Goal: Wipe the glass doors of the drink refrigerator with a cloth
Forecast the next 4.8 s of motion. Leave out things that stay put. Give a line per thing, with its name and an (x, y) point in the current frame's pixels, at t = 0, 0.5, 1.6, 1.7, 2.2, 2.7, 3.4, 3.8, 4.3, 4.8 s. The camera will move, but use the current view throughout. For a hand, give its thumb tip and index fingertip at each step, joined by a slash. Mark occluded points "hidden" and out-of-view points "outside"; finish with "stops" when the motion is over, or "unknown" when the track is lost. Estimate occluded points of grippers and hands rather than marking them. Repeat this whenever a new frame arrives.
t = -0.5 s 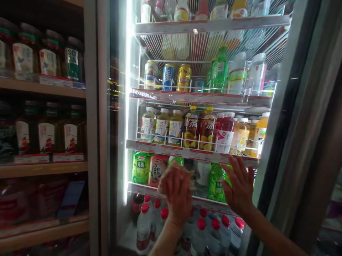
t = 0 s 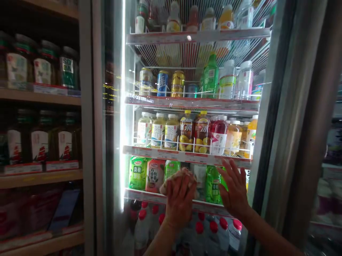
beige wiping cloth: (177, 181) (191, 177) (206, 205) (201, 188) (195, 130) (156, 118) (128, 177) (175, 148) (229, 126) (238, 168)
left hand: (183, 190)/(187, 179) (208, 194)/(206, 175) (149, 204)/(146, 186) (148, 202)/(146, 184) (143, 183)/(138, 169) (115, 179)/(109, 166) (91, 197)/(88, 183) (119, 187)/(116, 172) (155, 178)/(151, 162) (170, 171)/(167, 156)
right hand: (221, 184)/(217, 170) (218, 197)/(212, 180) (207, 207)/(195, 199) (204, 199)/(194, 191) (181, 158)/(177, 144) (143, 138)/(141, 122) (122, 185)/(113, 175) (171, 164)/(161, 150) (207, 153)/(205, 136) (230, 170)/(225, 154)

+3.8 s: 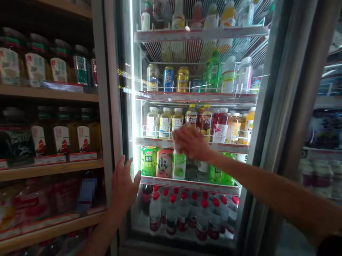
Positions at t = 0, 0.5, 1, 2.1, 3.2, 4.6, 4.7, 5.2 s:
beige wiping cloth: (184, 137) (230, 117) (238, 151) (200, 135) (137, 119) (257, 79) (246, 91) (238, 98)
left hand: (139, 171)/(134, 159) (169, 163)/(165, 150) (181, 157)/(178, 144) (172, 143)/(167, 130) (122, 150)/(113, 139) (176, 125)/(171, 112) (176, 125)/(170, 112) (177, 129)/(173, 116)
right hand: (181, 151)/(173, 140) (212, 141)/(210, 126) (231, 154)/(227, 140) (202, 130)/(196, 117) (133, 126)/(124, 116) (230, 103)/(234, 85) (230, 105)/(234, 89) (222, 113)/(223, 95)

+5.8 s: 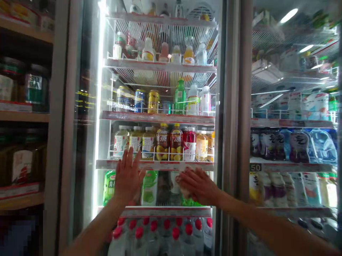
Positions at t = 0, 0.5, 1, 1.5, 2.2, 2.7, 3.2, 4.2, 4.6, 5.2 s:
beige wiping cloth: (188, 183) (185, 172) (165, 183) (139, 237) (148, 184) (196, 131) (193, 132) (155, 132) (155, 135) (156, 138)
left hand: (145, 165)/(140, 150) (143, 201)/(142, 184) (131, 219)/(131, 201) (105, 246)/(108, 223) (107, 203)/(107, 186) (166, 177)/(166, 160) (196, 137)/(193, 131) (161, 140)/(152, 127) unknown
right hand: (189, 173)/(181, 160) (184, 191)/(175, 178) (165, 203)/(154, 188) (141, 234)/(125, 229) (149, 176)/(139, 161) (186, 149)/(190, 131) (212, 150)/(214, 134) (209, 152)/(215, 137) stops

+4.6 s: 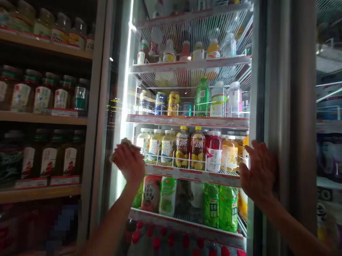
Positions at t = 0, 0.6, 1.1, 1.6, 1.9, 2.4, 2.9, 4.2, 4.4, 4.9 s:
beige wiping cloth: (175, 139) (175, 143) (165, 153) (174, 161) (145, 156) (176, 120) (179, 116) (185, 37) (234, 27) (219, 0)
right hand: (240, 164)/(246, 145) (240, 163)/(247, 146) (239, 164)/(245, 146) (240, 164)/(247, 146) (238, 163)/(247, 146) (242, 162)/(253, 143) (235, 151)/(244, 132) (252, 29)/(262, 13) (259, 33)/(266, 18) outside

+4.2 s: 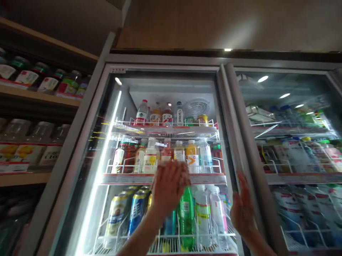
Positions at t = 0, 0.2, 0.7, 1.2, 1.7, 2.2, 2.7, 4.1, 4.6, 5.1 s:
beige wiping cloth: (173, 173) (216, 173) (200, 141) (154, 132) (114, 154) (97, 170) (89, 187) (156, 175) (191, 173) (218, 186)
left hand: (191, 187)/(191, 170) (217, 176)/(217, 160) (195, 143)/(194, 132) (160, 139)/(159, 127) (124, 161)/(123, 147) (106, 181)/(100, 164) (109, 201)/(102, 184) unknown
right hand: (233, 194)/(236, 175) (239, 197)/(240, 176) (222, 155)/(226, 141) (212, 149)/(218, 136) (214, 148)/(221, 137) (217, 148)/(221, 137) (221, 148)/(223, 137) (164, 175)/(164, 158) (185, 181)/(186, 164) (201, 190)/(209, 174)

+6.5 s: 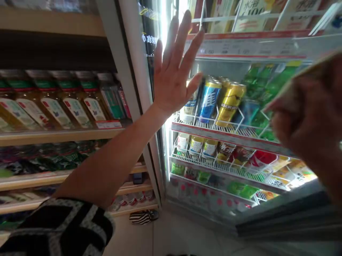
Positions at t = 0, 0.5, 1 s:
beige wiping cloth: hidden outside (285, 97)
left hand: (205, 76)/(202, 34) (193, 90)/(194, 54) (193, 88)/(192, 55)

